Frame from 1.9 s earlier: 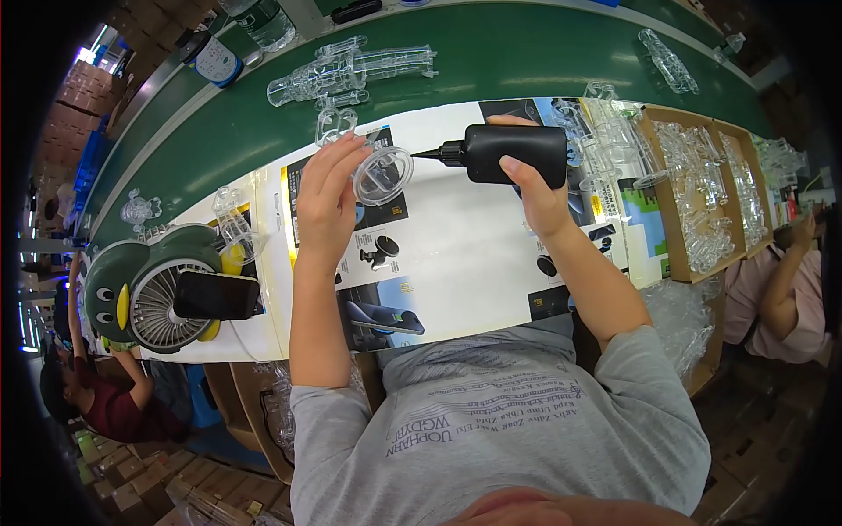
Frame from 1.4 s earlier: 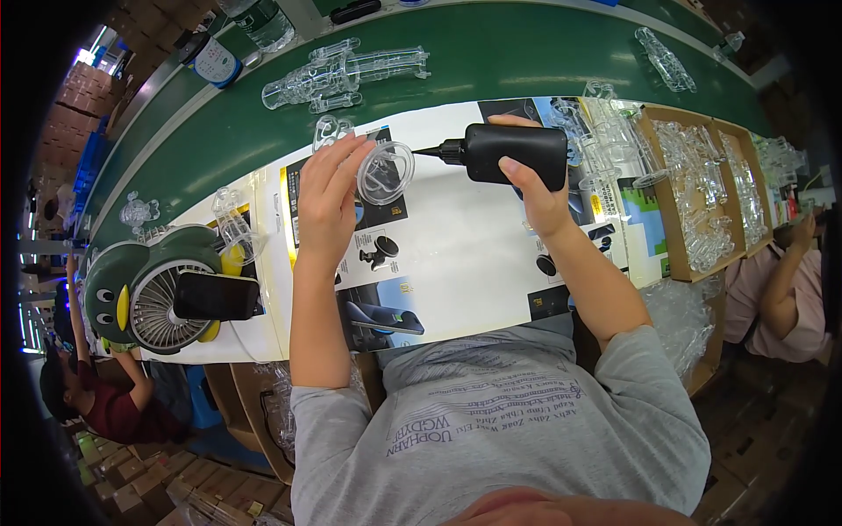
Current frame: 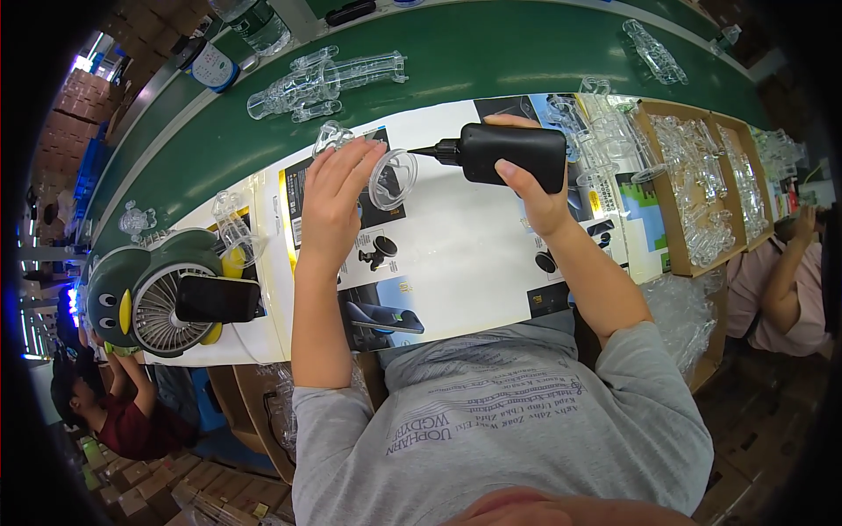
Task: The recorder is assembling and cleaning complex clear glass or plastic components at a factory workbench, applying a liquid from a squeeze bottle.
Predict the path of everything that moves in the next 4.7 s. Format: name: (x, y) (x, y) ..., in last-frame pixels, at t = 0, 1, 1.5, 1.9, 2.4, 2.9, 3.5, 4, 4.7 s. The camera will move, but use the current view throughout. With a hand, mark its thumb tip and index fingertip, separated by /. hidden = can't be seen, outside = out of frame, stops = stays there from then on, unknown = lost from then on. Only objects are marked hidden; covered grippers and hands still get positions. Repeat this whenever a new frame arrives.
black squeeze bottle: (507, 155) (505, 160) (504, 162) (500, 169) (495, 172) (496, 170) (502, 160) (498, 170) (492, 176)
right hand: (502, 169)/(493, 121) (501, 176)/(489, 126) (500, 178)/(490, 126) (496, 185)/(484, 132) (492, 190)/(480, 136) (493, 186)/(482, 135) (499, 175)/(489, 126) (494, 187)/(482, 134) (489, 194)/(475, 141)

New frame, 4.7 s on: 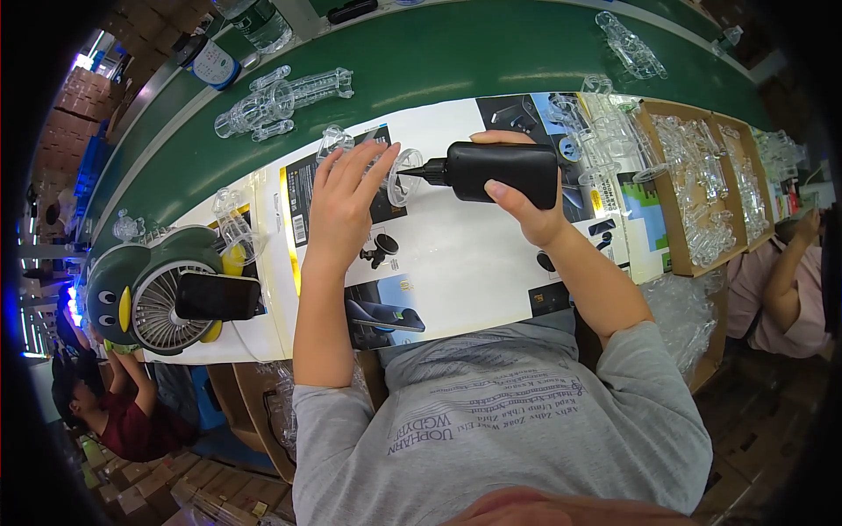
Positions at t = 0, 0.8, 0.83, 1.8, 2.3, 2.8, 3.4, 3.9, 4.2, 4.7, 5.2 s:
black squeeze bottle: (495, 174) (493, 177) (493, 177) (464, 231) (465, 230) (464, 231) (464, 232) (499, 219) (506, 210) (485, 128) (463, 144)
clear plastic legs piece with round flange: (391, 174) (391, 173) (391, 173) (385, 170) (383, 169) (380, 167) (379, 162) (376, 154) (378, 157) (380, 157) (367, 158)
left hand: (358, 183)/(395, 147) (357, 182)/(394, 147) (357, 182)/(394, 146) (355, 187)/(389, 147) (354, 188)/(385, 145) (355, 184)/(380, 141) (357, 180)/(371, 136) (359, 177)/(357, 133) (362, 178)/(357, 139) (365, 175)/(354, 142) (369, 179)/(348, 142)
right hand: (492, 191)/(478, 139) (488, 195)/(474, 145) (489, 194)/(475, 145) (468, 233)/(439, 208) (469, 231)/(440, 207) unknown

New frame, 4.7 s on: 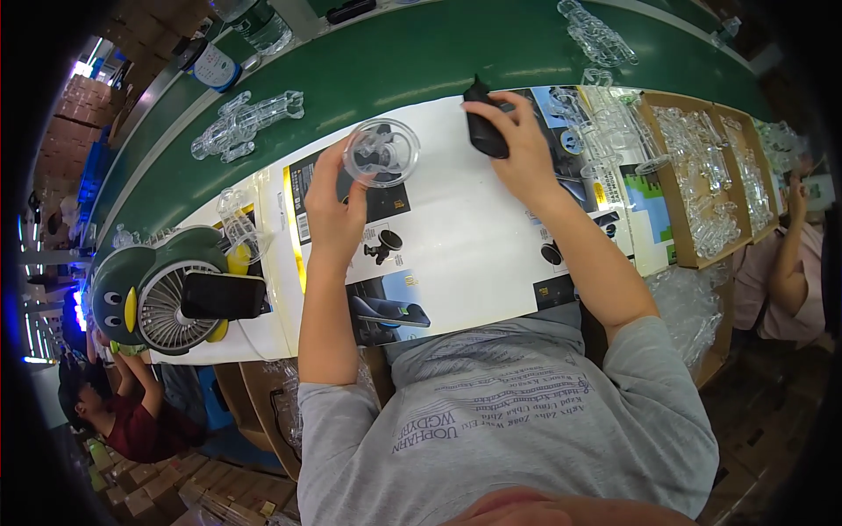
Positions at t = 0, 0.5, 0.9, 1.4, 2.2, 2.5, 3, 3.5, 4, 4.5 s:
black squeeze bottle: (484, 122) (462, 139) stops
clear plastic legs piece with round flange: (380, 154) (367, 155) (409, 177) (633, 23) (612, 27) outside (420, 200) (426, 208) (424, 210) (427, 217)
clear plastic figure torso with arms: (597, 37) (597, 37) (597, 37) (597, 37) (573, 27) (506, 5) (398, 141) (318, 169) stops
left hand: (366, 172)/(354, 139) (369, 176)/(347, 140) (398, 198)/(375, 146) (368, 162)/(368, 133) (376, 163)/(379, 142) (370, 165)/(377, 146) (344, 150)/(382, 141) (266, 168)/(293, 140) (252, 167)/(280, 134) (257, 164)/(288, 129)
right hand: (498, 144)/(473, 109) (474, 147)/(461, 117) (431, 210)/(427, 164) (619, 17)/(603, 18) (590, 8)/(583, 11) outside/(538, 1) (437, 225)/(416, 186) (445, 231)/(423, 201) (429, 223)/(426, 223) (430, 230)/(431, 232)

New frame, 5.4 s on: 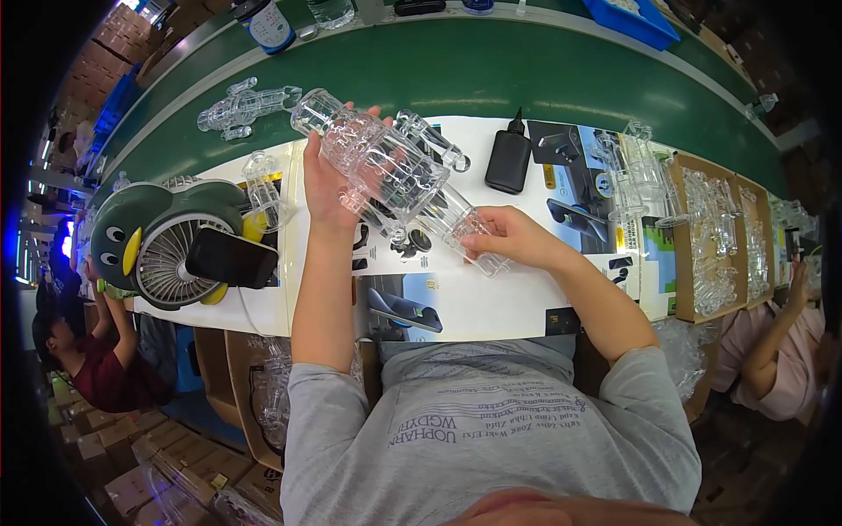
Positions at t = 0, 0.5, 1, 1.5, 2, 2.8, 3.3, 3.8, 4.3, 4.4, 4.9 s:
clear plastic legs piece with round flange: (464, 229) (461, 229) (459, 225) (464, 209) (465, 218) (457, 220) (466, 223) (457, 259) (439, 262) (440, 261) (494, 187)
clear plastic figure torso with arms: (375, 155) (374, 157) (377, 162) (380, 152) (370, 170) (376, 173) (384, 175) (383, 187) (362, 196) (363, 195) (406, 134)
left hand: (311, 131)/(353, 106) (322, 133)/(354, 108) (328, 134)/(358, 111) (321, 134)/(348, 112) (290, 139)/(328, 115) (297, 144)/(331, 129) (306, 141)/(336, 126) (322, 158)/(348, 130) (303, 166)/(339, 134) (305, 165)/(341, 134) (319, 137)/(344, 121)
right hand: (465, 241)/(460, 241) (463, 247)/(459, 242) (466, 241)/(462, 237) (469, 244)/(462, 206) (468, 248)/(460, 194) (459, 255)/(450, 202) (461, 258)/(455, 204) (450, 293)/(440, 244) (442, 293)/(433, 248) (444, 293)/(436, 252) (490, 219)/(498, 166)

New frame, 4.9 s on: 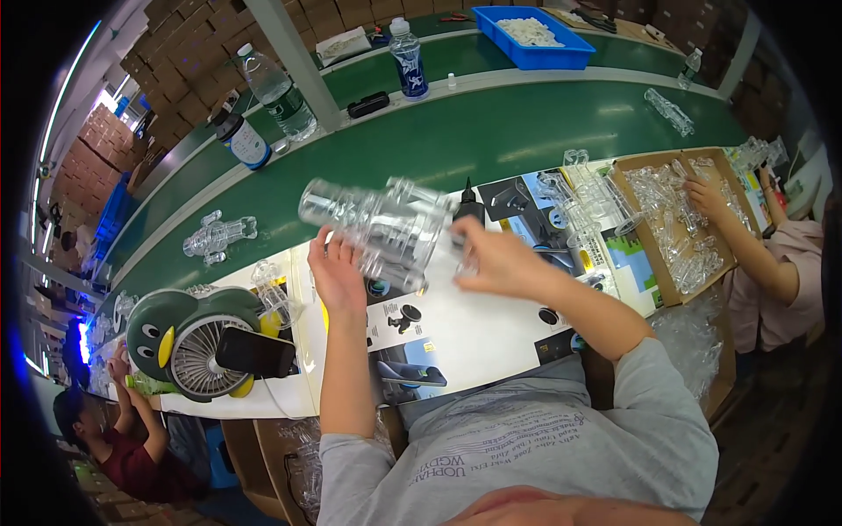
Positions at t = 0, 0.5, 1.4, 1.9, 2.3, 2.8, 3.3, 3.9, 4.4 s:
black squeeze bottle: (468, 214) (468, 214) (468, 214) (468, 214) (468, 214) (470, 229) (470, 219) (516, 225) (518, 234)
clear plastic legs piece with round flange: (468, 252) (488, 129) (517, 119) (502, 113) stops
clear plastic figure torso with arms: (382, 226) (429, 132) (457, 129) (436, 130) stops
clear plastic legs piece with round flange: (568, 209) (568, 209) (568, 209) (578, 225) (512, 225) (393, 265) (394, 259) (398, 250) (416, 253)
left hand: (311, 242)/(328, 225) (327, 240)/(339, 227) (329, 240)/(340, 227) (338, 240)/(350, 227) (418, 256)/(396, 224) (424, 264)/(399, 234) (422, 259)/(400, 234) (415, 254)/(398, 230) (424, 259)/(410, 235)
right hand: (463, 280)/(458, 234) (487, 152)/(479, 121) (543, 118)/(537, 103) (540, 199)/(537, 182) (485, 195)/(485, 193) (460, 210)/(454, 199) (483, 225)/(455, 214) (514, 219)/(520, 193) (517, 229)/(517, 199)

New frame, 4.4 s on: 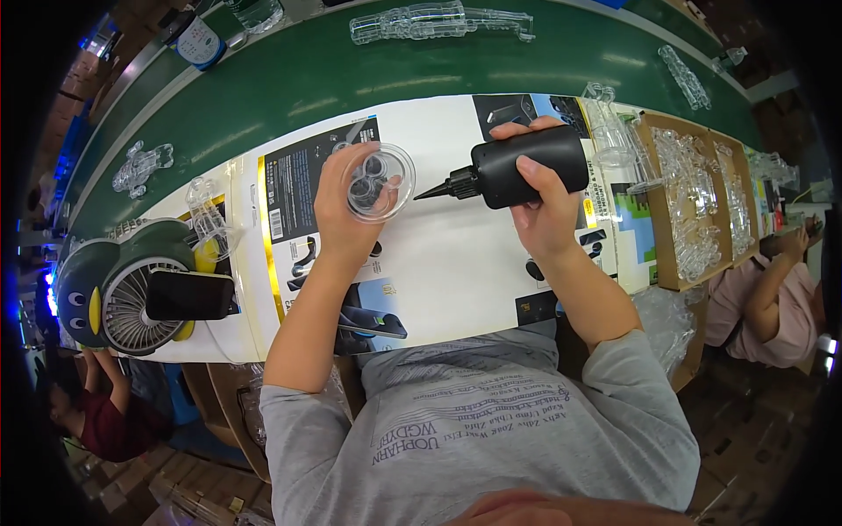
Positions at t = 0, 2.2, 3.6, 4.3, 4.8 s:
black squeeze bottle: (524, 168) (531, 171) (529, 157) stops
clear plastic legs piece with round flange: (378, 181) (384, 180) (376, 164) (376, 178) (376, 197)
left hand: (391, 180)/(375, 148) (401, 184)/(388, 148) (378, 180)/(365, 142) (370, 180)/(369, 143) (367, 190)/(379, 160)
right hand: (526, 164)/(531, 123) (532, 171)/(546, 127) (531, 155)/(543, 117) (541, 150)/(543, 109) (539, 148)/(534, 108)

